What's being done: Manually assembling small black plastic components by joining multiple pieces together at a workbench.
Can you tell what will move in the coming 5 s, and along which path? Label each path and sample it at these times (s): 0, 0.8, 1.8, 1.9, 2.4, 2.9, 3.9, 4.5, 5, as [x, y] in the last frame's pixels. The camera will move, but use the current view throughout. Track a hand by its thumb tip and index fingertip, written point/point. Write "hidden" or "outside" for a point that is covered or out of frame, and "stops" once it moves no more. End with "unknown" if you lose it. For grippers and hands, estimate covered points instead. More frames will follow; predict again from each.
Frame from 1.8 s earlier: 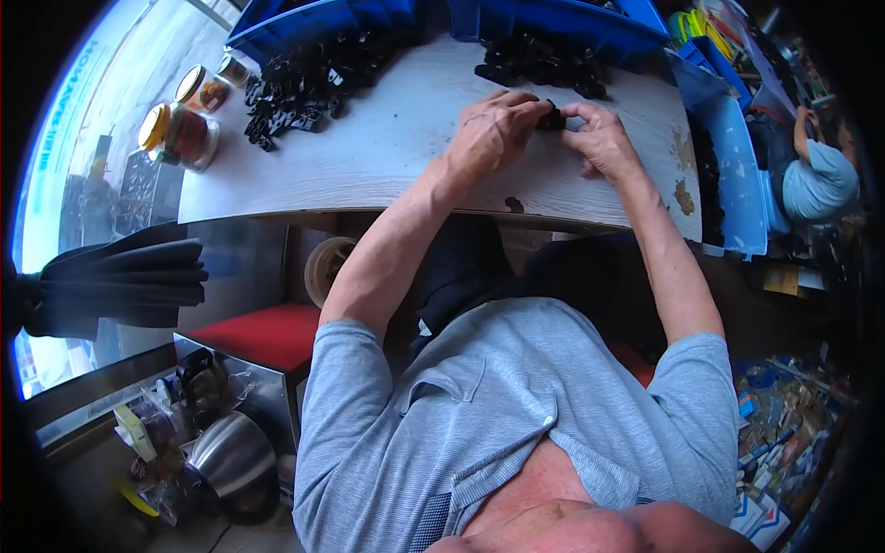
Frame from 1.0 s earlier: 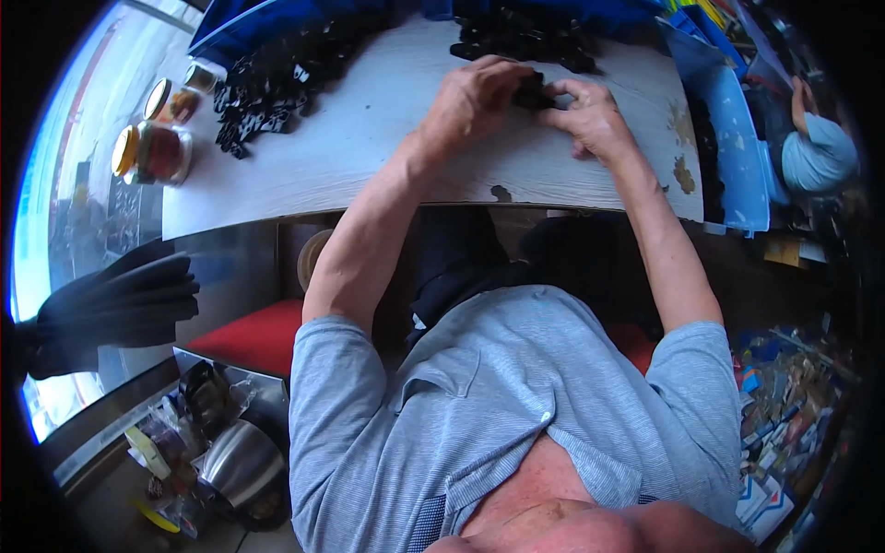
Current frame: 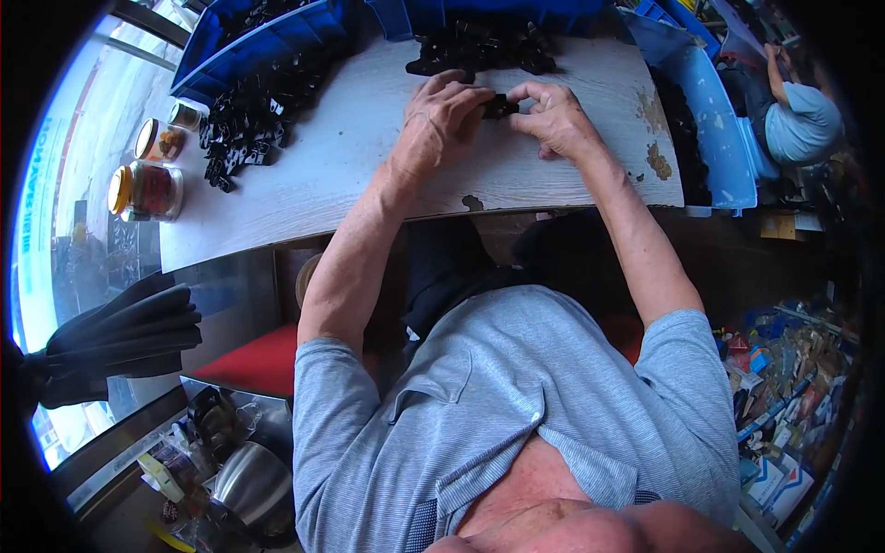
black plastic clip assembly: [499, 106] [506, 109] [637, 75] hidden hidden hidden hidden hidden hidden
black plastic insert: hidden hidden [337, 117] [347, 116] [368, 95] [388, 100] [490, 95] [496, 106] [496, 103]
black plastic clip frame: hidden hidden hidden hidden [559, 63] [549, 69] [499, 114] [507, 106] [502, 104]
left hand: [477, 107]/[489, 88] [482, 120]/[498, 94] [330, 130]/[335, 109] [341, 124]/[343, 105] [361, 96]/[354, 92] [384, 113]/[384, 92] [482, 107]/[480, 89] [488, 114]/[493, 98] [482, 122]/[492, 101]
right hand: [509, 121]/[507, 100] [509, 121]/[507, 106] [627, 72]/[633, 74] [613, 72]/[622, 69] [540, 70]/[546, 56] [552, 75]/[559, 76] [507, 116]/[507, 115] [506, 115]/[500, 92] [504, 120]/[493, 96]

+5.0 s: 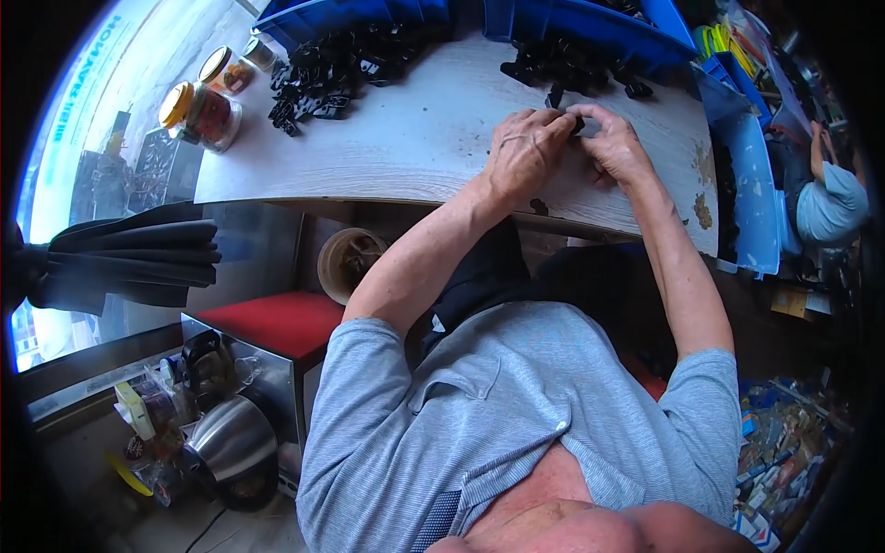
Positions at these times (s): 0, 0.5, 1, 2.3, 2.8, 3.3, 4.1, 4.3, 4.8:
black plastic clip frame: [579, 126] [576, 134] [570, 136] [687, 115] hidden hidden hidden hidden hidden
black plastic insert: hidden hidden hidden [415, 126] [527, 129] [518, 125] [599, 136] [604, 140] hidden
black plastic clip frame: [637, 90] [637, 90] [637, 90] [637, 90] [630, 86] [618, 111] [610, 140] [611, 141] [609, 130]
left hand: [559, 137]/[572, 120] [547, 138]/[570, 123] [543, 144]/[563, 129] [400, 144]/[416, 115] [508, 144]/[525, 122] [501, 137]/[514, 114] [580, 134]/[604, 126] [583, 146]/[611, 131] [457, 116]/[458, 85]
right hand: [577, 141]/[570, 117] [574, 145]/[564, 123] [572, 144]/[565, 125] [677, 116]/[684, 115] [629, 93]/[637, 84] [624, 118]/[629, 113] [608, 150]/[599, 132] [610, 152]/[602, 135] [607, 141]/[614, 134]

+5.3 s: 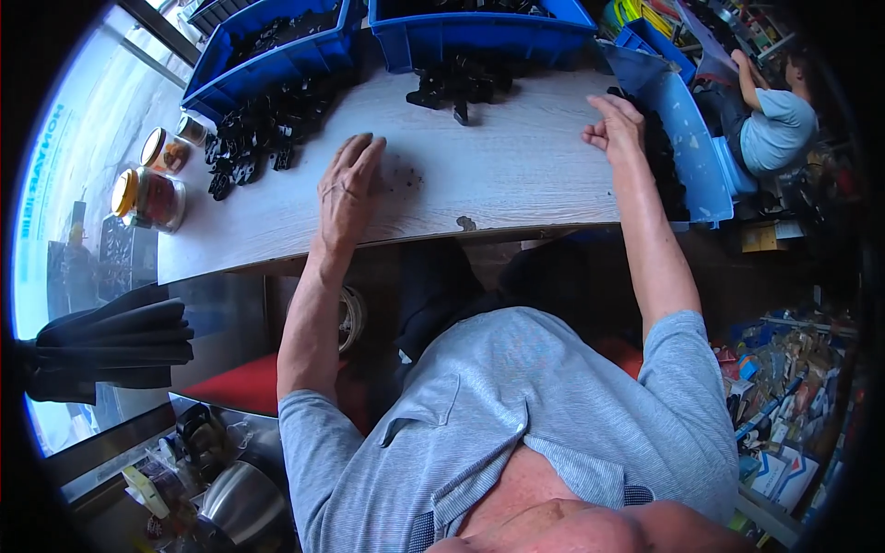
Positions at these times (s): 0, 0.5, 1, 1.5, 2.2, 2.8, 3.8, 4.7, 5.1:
black plastic insert: [345, 149] [375, 139] [409, 153] [456, 136] [494, 132] [503, 134] [494, 143] [485, 156] [485, 156]
black plastic clip frame: hidden [507, 86] [506, 110] [501, 119] [506, 131] [511, 135] [503, 140] [492, 151] [491, 151]
left hand: [367, 173]/[376, 142] [367, 145]/[360, 131] [401, 167]/[402, 149] [450, 149]/[449, 128] [480, 136]/[499, 121] [483, 151]/[506, 127] [477, 167]/[490, 135] [469, 172]/[482, 141] [467, 168]/[479, 145]
right hand: [588, 96]/[596, 96] [505, 92]/[513, 77] [508, 123]/[524, 125] [510, 131]/[501, 99] [511, 143]/[501, 127] [514, 143]/[499, 129] [502, 152]/[490, 136] [494, 159]/[483, 139] [488, 162]/[482, 142]

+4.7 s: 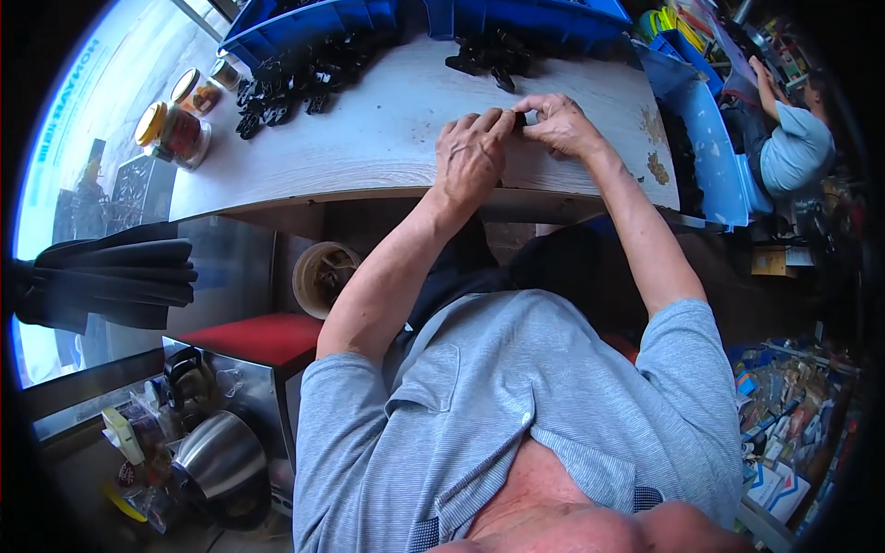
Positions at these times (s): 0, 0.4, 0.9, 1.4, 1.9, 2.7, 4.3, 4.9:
black plastic clip frame: [521, 122] [520, 123] [524, 122] [519, 111] [622, 92] hidden hidden hidden
black plastic insert: hidden hidden hidden hidden [408, 110] [435, 96] hidden hidden
black plastic clip frame: [503, 80] [503, 80] [503, 80] [503, 80] [503, 80] [495, 89] [562, 84] [622, 88]
left hand: [498, 138]/[513, 110] [496, 134]/[510, 114] [495, 152]/[513, 118] [325, 112]/[321, 99] [400, 123]/[401, 107] [431, 108]/[431, 87] [350, 99]/[343, 82] [412, 123]/[423, 105]
right hand: [522, 130]/[513, 112] [516, 133]/[512, 114] [520, 131]/[513, 116] [519, 122]/[529, 110] [619, 85]/[626, 90] [505, 103]/[510, 101] [557, 95]/[566, 91] [539, 75]/[551, 70]

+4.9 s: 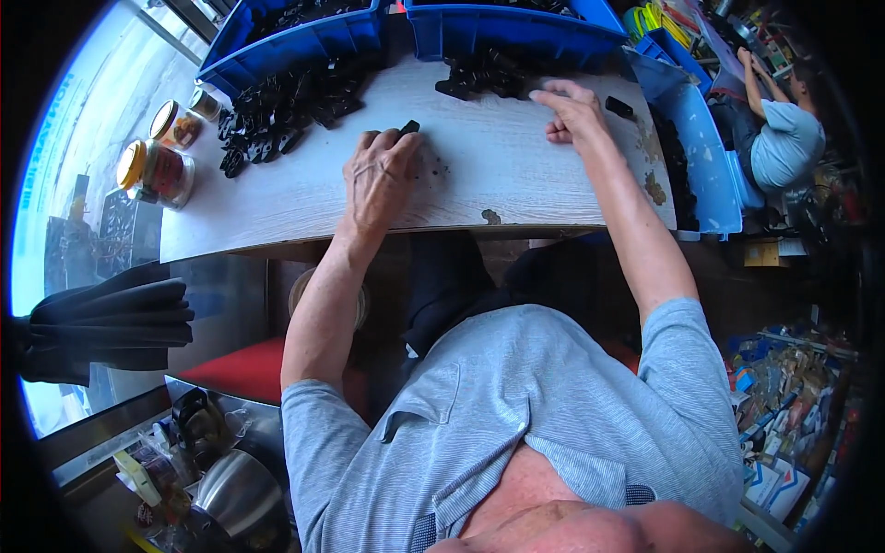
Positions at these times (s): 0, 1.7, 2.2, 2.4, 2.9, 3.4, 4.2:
black plastic insert: [409, 129] [472, 132] [489, 124] [499, 131] [495, 137] stops
black plastic clip frame: hidden [513, 125] [498, 132] [505, 134] stops
left hand: [404, 151]/[416, 133] [457, 142]/[455, 121] [483, 131]/[484, 115] [487, 138]/[494, 124] [479, 144]/[494, 130] [479, 141]/[493, 130] [472, 155]/[493, 132]
right hand: [533, 93]/[545, 86] [517, 126]/[520, 120] [507, 139]/[505, 129] [506, 140]/[501, 120] [506, 146]/[503, 129] [508, 147]/[503, 129] [500, 147]/[498, 129]

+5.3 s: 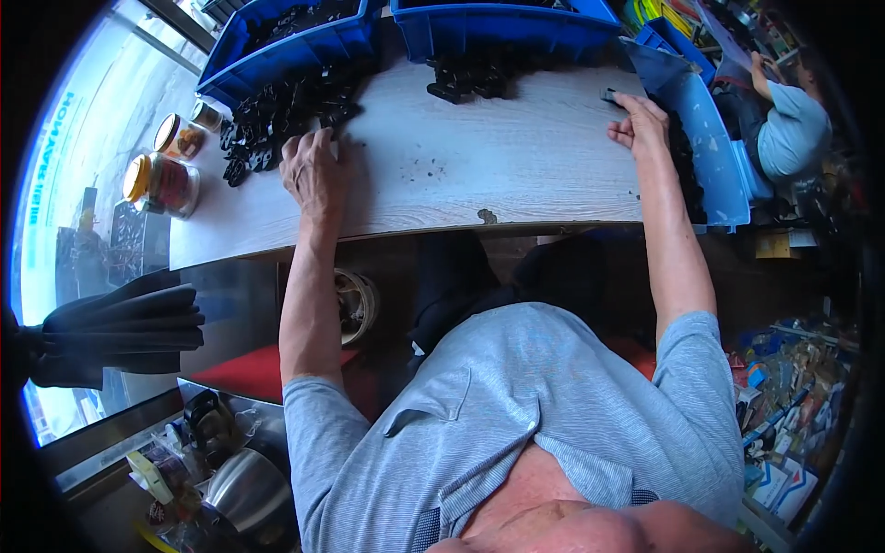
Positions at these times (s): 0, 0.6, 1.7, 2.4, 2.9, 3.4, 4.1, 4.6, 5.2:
black plastic clip frame: [611, 97] [625, 116] stops
black plastic insert: hidden [425, 133] [423, 129] [422, 129] [423, 129] [423, 131] [503, 129] [516, 133] hidden
black plastic clip frame: hidden hidden [543, 91] [528, 99] [518, 98] [513, 127] [513, 129] [523, 133] [523, 124]
black plastic clip frame: hidden hidden hidden [536, 86] [532, 90] [522, 99] stops
black plastic insert: hidden [307, 155] [307, 155] [307, 155] [307, 155] [307, 155] [307, 155] [307, 155] [336, 138]
left hand: [341, 136]/[328, 131] [410, 150]/[417, 128] [412, 144]/[416, 126] [412, 143]/[414, 126] [413, 141]/[414, 127] [414, 142]/[415, 125] [488, 132]/[502, 116] [496, 142]/[517, 123] [339, 133]/[334, 112]
right hand: [614, 93]/[619, 95] [548, 75]/[562, 57] [537, 106]/[548, 106] [536, 110]/[550, 88] [525, 96]/[535, 87] [517, 124]/[525, 126] [516, 141]/[511, 119] [521, 142]/[512, 124] [523, 136]/[531, 121]

